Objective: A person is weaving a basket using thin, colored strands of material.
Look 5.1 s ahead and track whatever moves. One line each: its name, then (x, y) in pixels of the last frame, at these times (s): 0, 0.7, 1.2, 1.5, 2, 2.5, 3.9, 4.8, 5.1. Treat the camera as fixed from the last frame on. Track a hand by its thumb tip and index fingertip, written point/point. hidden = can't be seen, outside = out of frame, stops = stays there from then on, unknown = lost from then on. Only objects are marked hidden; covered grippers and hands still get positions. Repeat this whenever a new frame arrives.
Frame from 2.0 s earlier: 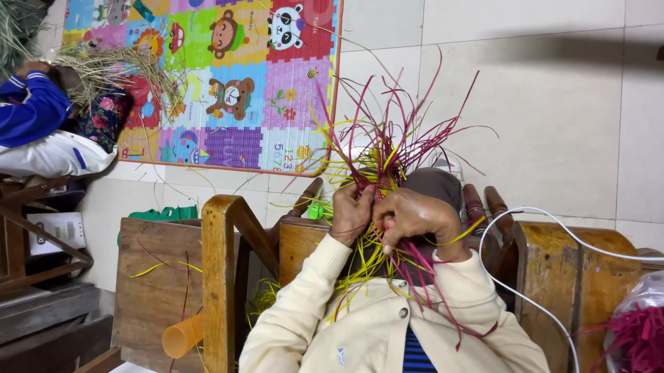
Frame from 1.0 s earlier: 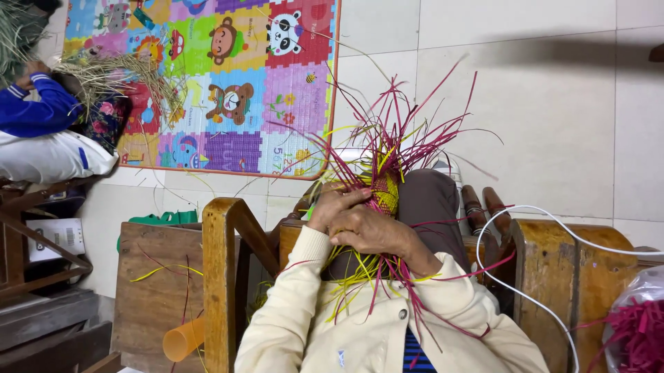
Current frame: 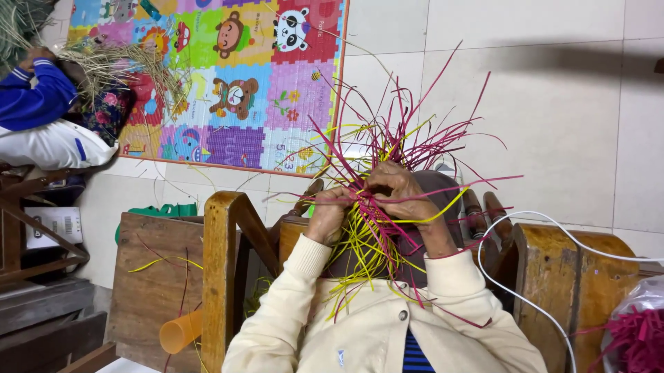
left hand: (356, 196)/(360, 197) (357, 192)/(360, 190) (361, 192)/(367, 185) (366, 194)/(366, 186) (369, 192)/(372, 188) (361, 186)/(372, 188) (365, 190)/(366, 192) (365, 183)/(370, 185) (373, 184)/(375, 180)
right hand: (366, 195)/(363, 189) (365, 204)/(367, 204) (364, 182)/(362, 183) (369, 181)/(371, 180) (371, 187)/(372, 183) (370, 183)/(369, 183) (373, 177)/(371, 176) (377, 182)/(377, 182) (375, 173)/(373, 175)

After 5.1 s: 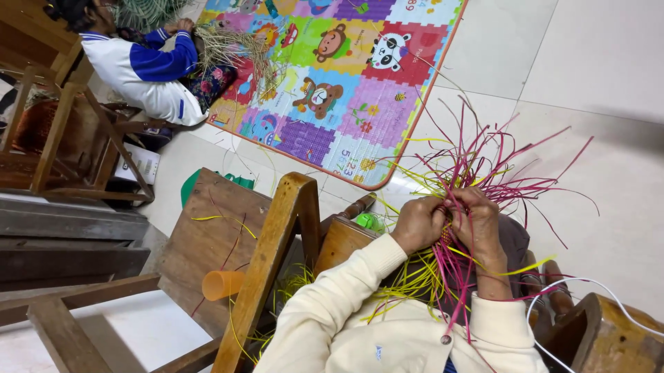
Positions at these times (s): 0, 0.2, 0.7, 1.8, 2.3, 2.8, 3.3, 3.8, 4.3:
pink and yellow woven basket with loose strands: (448, 225) (445, 224) (442, 229) (445, 225) (444, 226) (446, 227) (445, 228) (440, 229) (432, 209)
left hand: (443, 209)/(445, 205) (434, 208)/(438, 209) (433, 208)/(437, 208) (439, 209)/(440, 215) (433, 210)/(436, 216) (439, 212)/(439, 222) (439, 218)/(439, 224) (435, 212)/(437, 218) (413, 192)/(410, 209)
right hand: (451, 198)/(448, 199) (457, 203)/(460, 198) (441, 216)/(445, 206) (446, 200)/(443, 198) (440, 205)/(438, 206) (451, 202)/(451, 199) (440, 205)/(440, 202) (438, 235)/(436, 218) (471, 201)/(467, 213)

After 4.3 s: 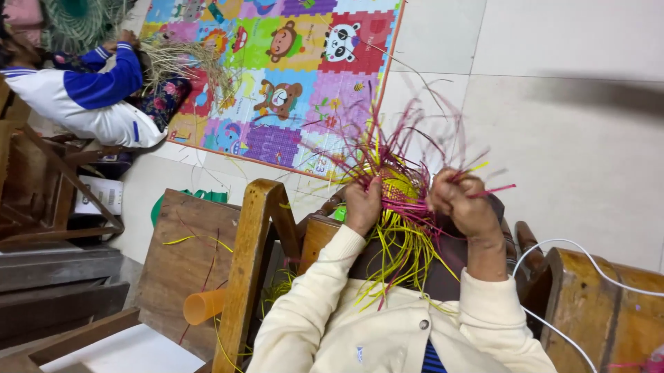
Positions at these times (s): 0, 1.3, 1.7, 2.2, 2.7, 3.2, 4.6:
pink and yellow woven basket with loose strands: (399, 194) (400, 212) (407, 214) (407, 215) (407, 214) (410, 217) (412, 219)
left hand: (380, 180)/(381, 197) (388, 215)/(379, 230) (394, 210)/(391, 213) (398, 214)/(401, 209) (400, 216)/(407, 210) (401, 209)/(393, 207) (395, 210)/(399, 202)
right hand: (433, 181)/(432, 193) (405, 215)/(411, 221) (412, 202)/(410, 202) (405, 211)/(394, 203) (406, 208)/(400, 206) (413, 200)/(403, 201) (408, 207)/(405, 206)

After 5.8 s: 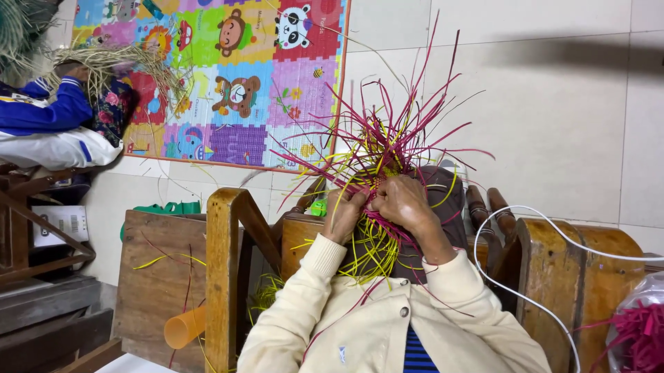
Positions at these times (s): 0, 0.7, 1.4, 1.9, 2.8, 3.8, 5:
pink and yellow woven basket with loose strands: (376, 201) (376, 203) (381, 201) (378, 200) (381, 199) (409, 171) (408, 168)
left hand: (365, 191)/(369, 195) (360, 190)/(362, 202) (374, 196)/(375, 189) (368, 203)/(371, 206) (378, 204)/(377, 198) (435, 208)/(425, 179) (437, 207)/(429, 177)
right hand: (377, 196)/(384, 207) (380, 192)/(376, 192) (380, 181)/(376, 182) (382, 180)/(381, 180) (385, 182)/(385, 181) (423, 176)/(410, 161) (422, 173)/(413, 160)

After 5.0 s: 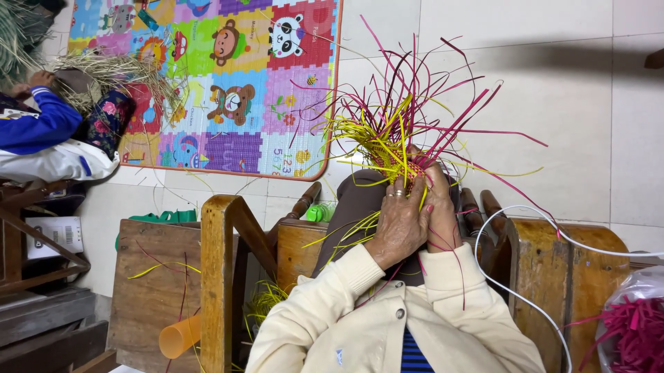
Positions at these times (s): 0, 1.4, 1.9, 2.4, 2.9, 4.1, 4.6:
pink and yellow woven basket with loose strands: (400, 169) (403, 172) (398, 179) (362, 199) (365, 197) (367, 195) (373, 193)
left hand: (430, 207)/(422, 178) (432, 216)/(425, 186) (408, 199)/(407, 196) (340, 228)/(338, 224) (350, 208)/(350, 206) (346, 173)/(352, 180) (308, 172)/(321, 173)
right hand: (413, 173)/(404, 161) (400, 152)/(389, 137) (405, 156)/(406, 154) (362, 181)/(363, 179) (366, 185)/(361, 177) (363, 201)/(359, 184) (382, 176)/(372, 158)

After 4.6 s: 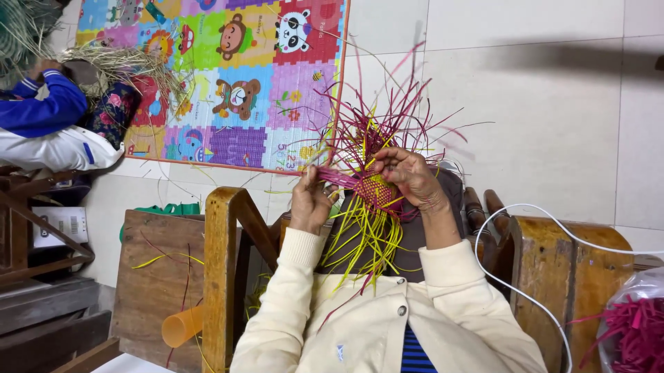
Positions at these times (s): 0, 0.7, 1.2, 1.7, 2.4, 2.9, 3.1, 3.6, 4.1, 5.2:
left hand: (311, 167)/(324, 169) (357, 197)/(360, 196) (356, 188)/(359, 190) (351, 190)/(356, 188) (363, 187)/(364, 182) (360, 191)/(362, 185) (359, 187)/(361, 182) (361, 178)/(365, 178) stops
right hand: (385, 173)/(375, 154) (359, 192)/(362, 183) (362, 182)/(364, 176) (372, 181)/(366, 177) (365, 187)/(370, 174) (370, 174)/(372, 175) (376, 171)/(375, 175) (369, 180)/(365, 175) (373, 181)/(364, 179) (359, 201)/(355, 194)

